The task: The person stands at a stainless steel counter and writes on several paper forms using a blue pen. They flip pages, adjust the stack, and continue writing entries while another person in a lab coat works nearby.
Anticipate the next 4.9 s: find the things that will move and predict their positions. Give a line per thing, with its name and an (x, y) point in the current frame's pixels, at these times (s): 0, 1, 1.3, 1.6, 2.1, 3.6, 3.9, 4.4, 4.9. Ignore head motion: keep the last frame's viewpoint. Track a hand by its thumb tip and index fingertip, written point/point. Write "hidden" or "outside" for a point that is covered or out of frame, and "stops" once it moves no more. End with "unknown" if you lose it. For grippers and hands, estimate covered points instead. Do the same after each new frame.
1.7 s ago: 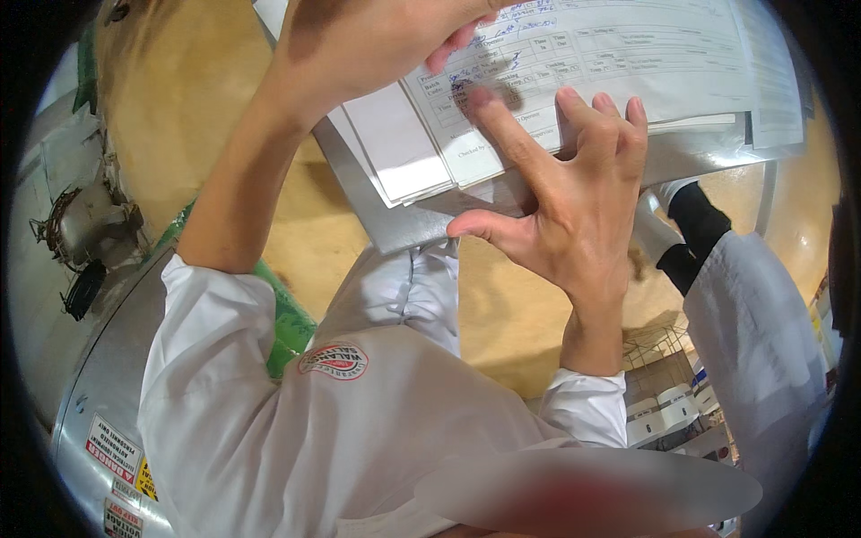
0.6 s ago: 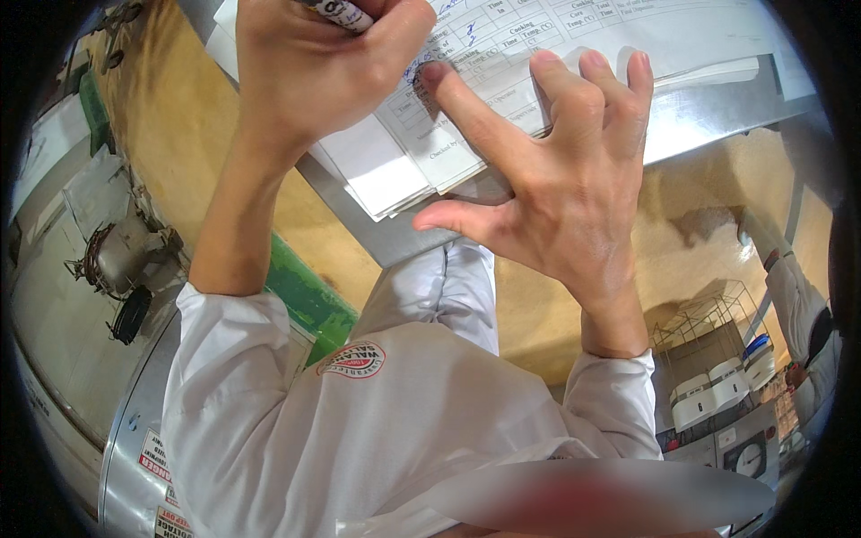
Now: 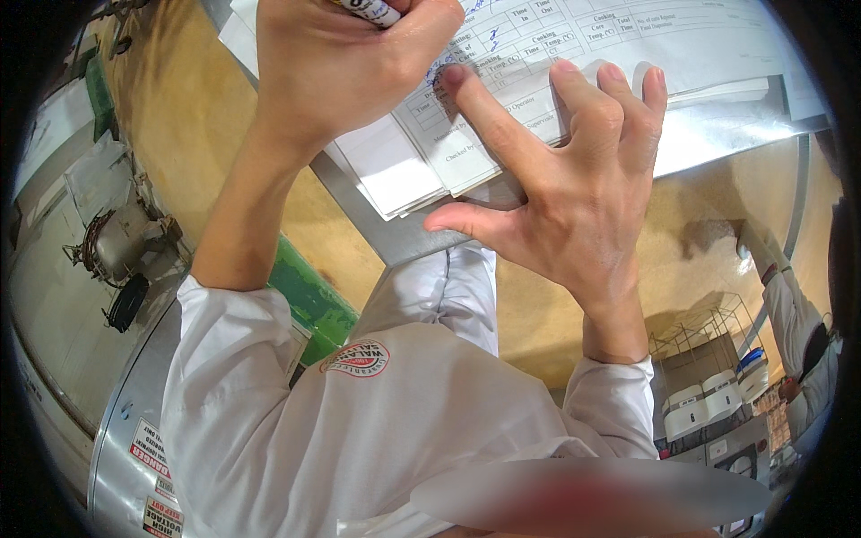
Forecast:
blue pen: (366, 8) outside outside outside outside outside outside outside (400, 8)
stack of paper forms: (558, 56) (560, 49) (567, 45) (567, 38) (578, 38) (578, 40) (576, 34) (577, 32) (539, 30)
left hand: (412, 1)/(384, 37) outside/(375, 33) outside/(372, 3) outside outside outside outside outside unknown
right hand: (425, 224)/(468, 98) (427, 222)/(469, 97) (429, 221)/(469, 98) (429, 219)/(496, 76) (433, 214)/(518, 62) (431, 217)/(524, 69) (433, 211)/(522, 64) (432, 214)/(517, 68) (459, 244)/(503, 103)

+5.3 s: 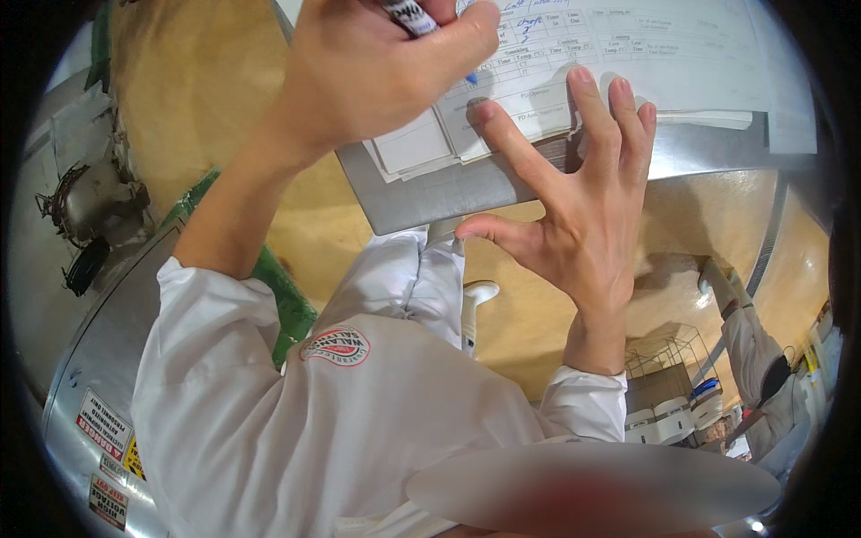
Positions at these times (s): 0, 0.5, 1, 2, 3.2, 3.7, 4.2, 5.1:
blue pen: (406, 12) (416, 30) (487, 17) hidden (511, 29) (500, 24) (504, 20) (529, 17)
stack of paper forms: (565, 40) (568, 46) (587, 46) (608, 49) (591, 47) (589, 46) (590, 44) (606, 50)
left hand: (474, 13)/(408, 44) (449, 36)/(402, 59) (510, 20)/(459, 32) (553, 11)/(510, 18) (521, 44)/(481, 46) (524, 37)/(477, 39) (522, 32)/(479, 37) (547, 27)/(510, 30)
right hand: (460, 228)/(491, 119) (464, 219)/(484, 120) (472, 217)/(509, 110) (505, 208)/(570, 91) (505, 211)/(537, 111) (505, 210)/(538, 109) (503, 209)/(537, 107) (505, 209)/(533, 115)

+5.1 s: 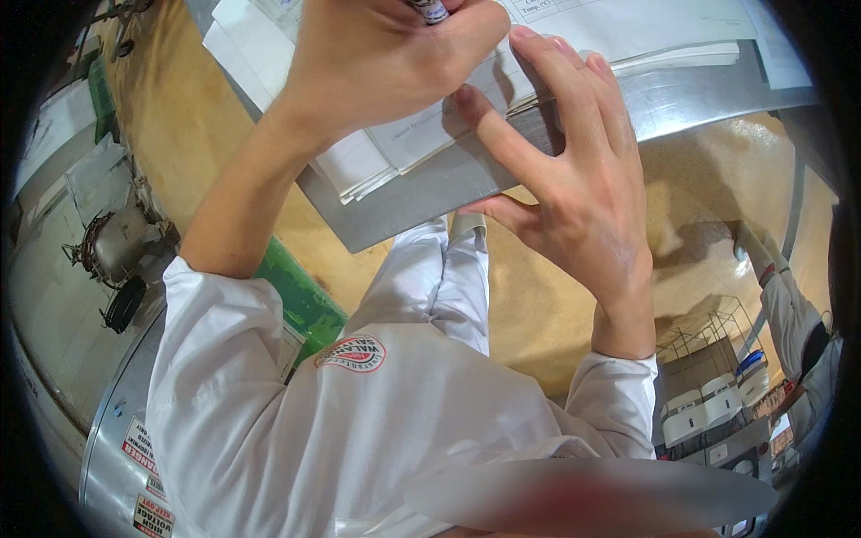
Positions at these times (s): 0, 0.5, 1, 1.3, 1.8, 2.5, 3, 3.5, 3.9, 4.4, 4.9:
blue pen: (429, 8) (426, 10) (429, 9) (421, 6) (424, 6) outside outside outside outside (498, 13) outside
stack of paper forms: (538, 13) (541, 15) (538, 12) (535, 10) (535, 11) (554, 6) (553, 3) (551, 3) (553, 2) (548, 1) (560, 3)
left hand: (460, 10)/(406, 30) (455, 6)/(397, 29) (459, 10)/(403, 34) (453, 2)/(397, 27) (456, 3)/(411, 28) outside/(427, 8) outside/(426, 13) outside/(425, 10) outside/(440, 12) outside outside
right hand: (469, 210)/(476, 106) (474, 209)/(475, 110) (472, 210)/(472, 108) (468, 208)/(471, 104) (469, 211)/(468, 106) (475, 202)/(526, 73) (473, 202)/(523, 75) (475, 198)/(524, 76) (474, 202)/(522, 73) (477, 200)/(527, 72) (479, 198)/(539, 69)

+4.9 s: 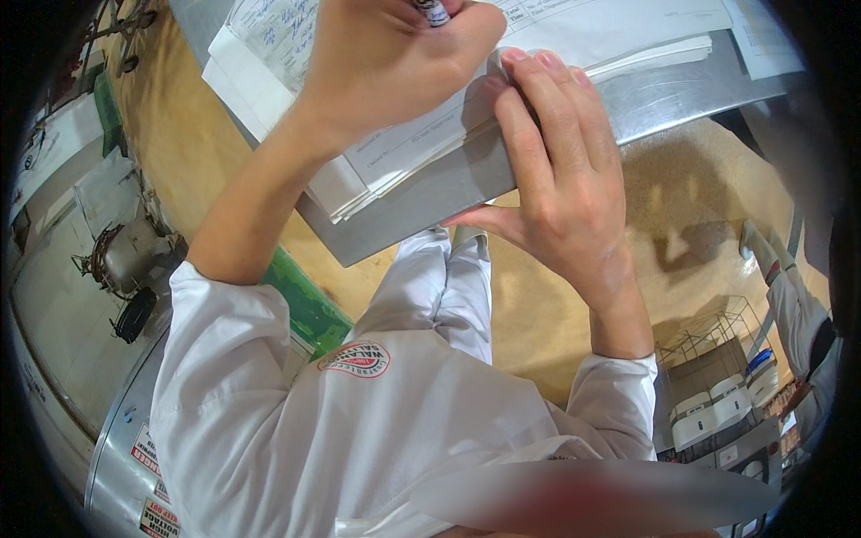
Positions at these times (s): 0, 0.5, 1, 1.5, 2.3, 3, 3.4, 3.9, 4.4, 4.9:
blue pen: (430, 9) (427, 12) (430, 12) (426, 13) (411, 24) (262, 99) (268, 100) (251, 121) (257, 112) (246, 123)
stack of paper forms: (522, 20) (520, 21) (521, 22) (518, 23) (514, 26) (442, 62) (440, 61) (432, 71) stops
left hand: (458, 10)/(408, 34) (457, 12)/(403, 40) (458, 16)/(405, 42) (464, 16)/(408, 43) (441, 28)/(391, 50) (355, 77)/(312, 119) (366, 78)/(317, 119) (362, 85)/(318, 122) (361, 102)/(322, 125) (359, 94)/(336, 116)

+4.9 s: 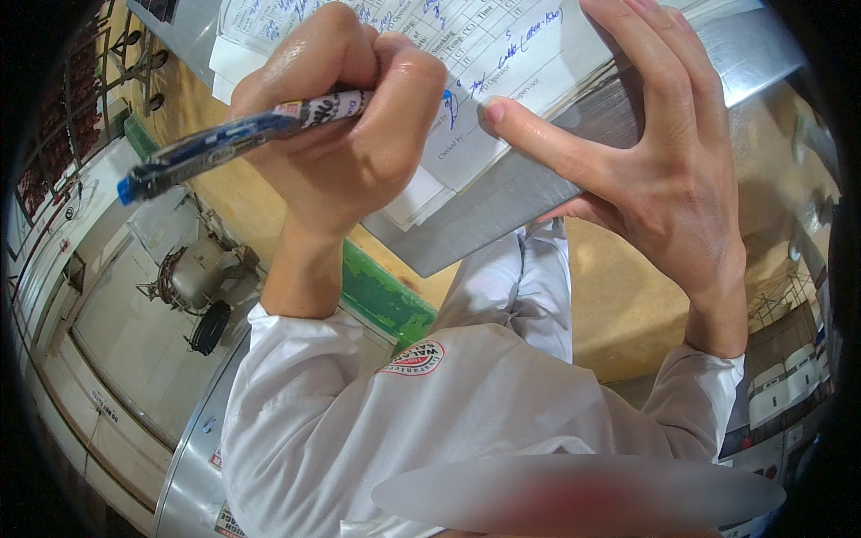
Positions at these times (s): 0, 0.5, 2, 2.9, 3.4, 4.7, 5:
blue pen: (269, 128) (275, 123) (299, 42) (259, 53) (244, 65) (257, 72) (249, 74)
stack of paper forms: (478, 30) (480, 28) outside outside outside outside outside
left hand: (403, 67)/(380, 96) (397, 57)/(374, 94) outside (214, 14)/(227, 3) (208, 28)/(229, 8) (231, 23)/(248, 8) (228, 23)/(246, 10)
right hand: (553, 124)/(515, 101) (545, 86)/(527, 61) (568, 204)/(590, 33) unknown

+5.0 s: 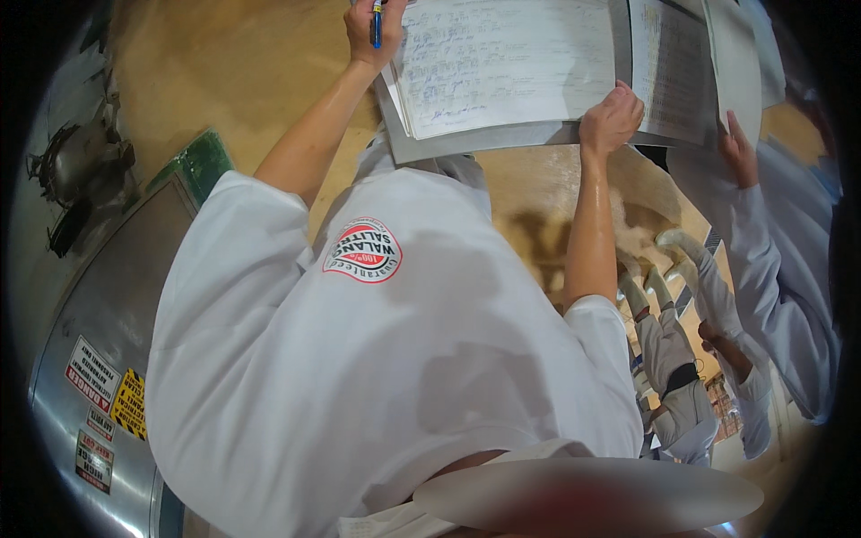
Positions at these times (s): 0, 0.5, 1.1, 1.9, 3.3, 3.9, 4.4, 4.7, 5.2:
blue pen: (377, 22) (367, 34) hidden hidden (353, 29) (381, 25) (411, 4) outside outside
stack of paper forms: (506, 56) (504, 64) (501, 74) (500, 78) (491, 92) (508, 65) stops
right hand: (618, 89)/(618, 84) (614, 86)/(617, 83) (623, 92)/(623, 88) (624, 91)/(622, 86) (621, 94)/(617, 85) (629, 101)/(624, 95) (585, 138)/(600, 136) (542, 119)/(558, 123) (527, 117)/(523, 116)

